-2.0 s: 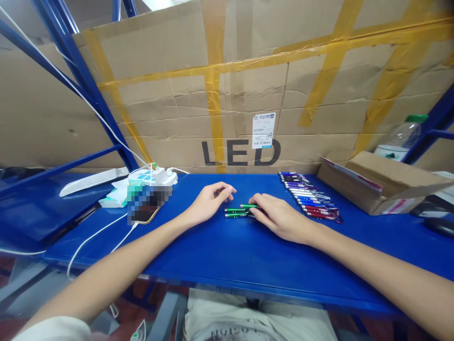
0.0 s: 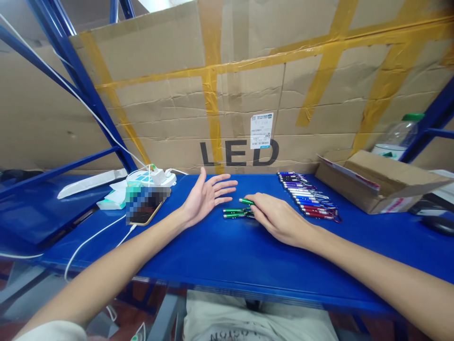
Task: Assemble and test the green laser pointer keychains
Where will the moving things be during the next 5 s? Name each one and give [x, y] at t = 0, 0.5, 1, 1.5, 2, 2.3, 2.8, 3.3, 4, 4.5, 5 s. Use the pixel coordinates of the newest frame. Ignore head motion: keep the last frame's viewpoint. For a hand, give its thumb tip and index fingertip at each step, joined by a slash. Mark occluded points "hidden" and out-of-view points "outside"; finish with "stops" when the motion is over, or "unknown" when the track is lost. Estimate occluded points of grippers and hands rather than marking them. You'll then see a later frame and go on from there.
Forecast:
green laser pointer keychain: [249, 202] [248, 204] [247, 203] [248, 203] [247, 203] [247, 204] [244, 223] [242, 233] [250, 233] stops
green laser pointer keychain: [236, 216] [236, 216] [236, 216] [236, 216] [236, 216] [236, 216] [236, 216] [236, 216] [243, 221] [246, 207] [250, 207]
right hand: [251, 208]/[243, 205] [250, 210]/[243, 207] [251, 209]/[243, 206] [251, 209]/[244, 207] [250, 209]/[243, 206] [250, 211]/[243, 207] [246, 226]/[243, 227] [245, 234]/[243, 234] [247, 223]/[244, 223] [250, 212]/[244, 212] [249, 214]/[243, 213]

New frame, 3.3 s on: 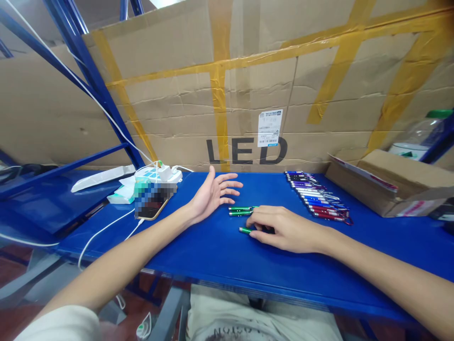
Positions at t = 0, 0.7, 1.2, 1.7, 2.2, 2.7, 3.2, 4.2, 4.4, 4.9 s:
green laser pointer keychain: [241, 214] [249, 219] [253, 205] [257, 206] [257, 199] [258, 206] [259, 201] [256, 204] stops
right hand: [250, 233]/[249, 232] [253, 221]/[250, 221] [257, 210]/[250, 210] [255, 213]/[249, 211] [258, 205]/[251, 202] [257, 211]/[253, 209] [259, 205]/[252, 202] [257, 208]/[248, 206] stops

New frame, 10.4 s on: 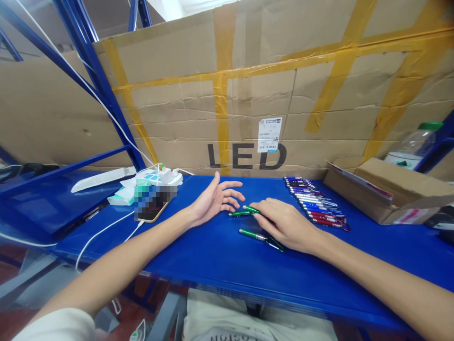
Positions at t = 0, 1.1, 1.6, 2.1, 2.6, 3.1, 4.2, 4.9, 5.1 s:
left hand: [220, 170]/[243, 185] [222, 170]/[244, 187] [222, 170]/[244, 187] [222, 171]/[245, 188] [223, 171]/[245, 188] [224, 172]/[246, 189] [250, 206]/[248, 202] [248, 203]/[243, 204] [249, 206]/[243, 206]

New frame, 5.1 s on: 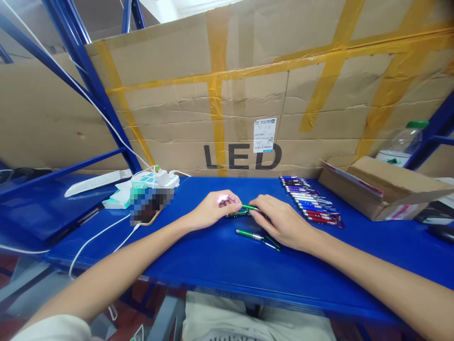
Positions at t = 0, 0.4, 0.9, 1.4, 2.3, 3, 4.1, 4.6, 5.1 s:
left hand: [245, 205]/[240, 206] [246, 207]/[244, 207] [237, 189]/[242, 203] [247, 209]/[243, 208] [241, 209]/[238, 209] [241, 212]/[239, 211] [242, 217]/[241, 215] stops

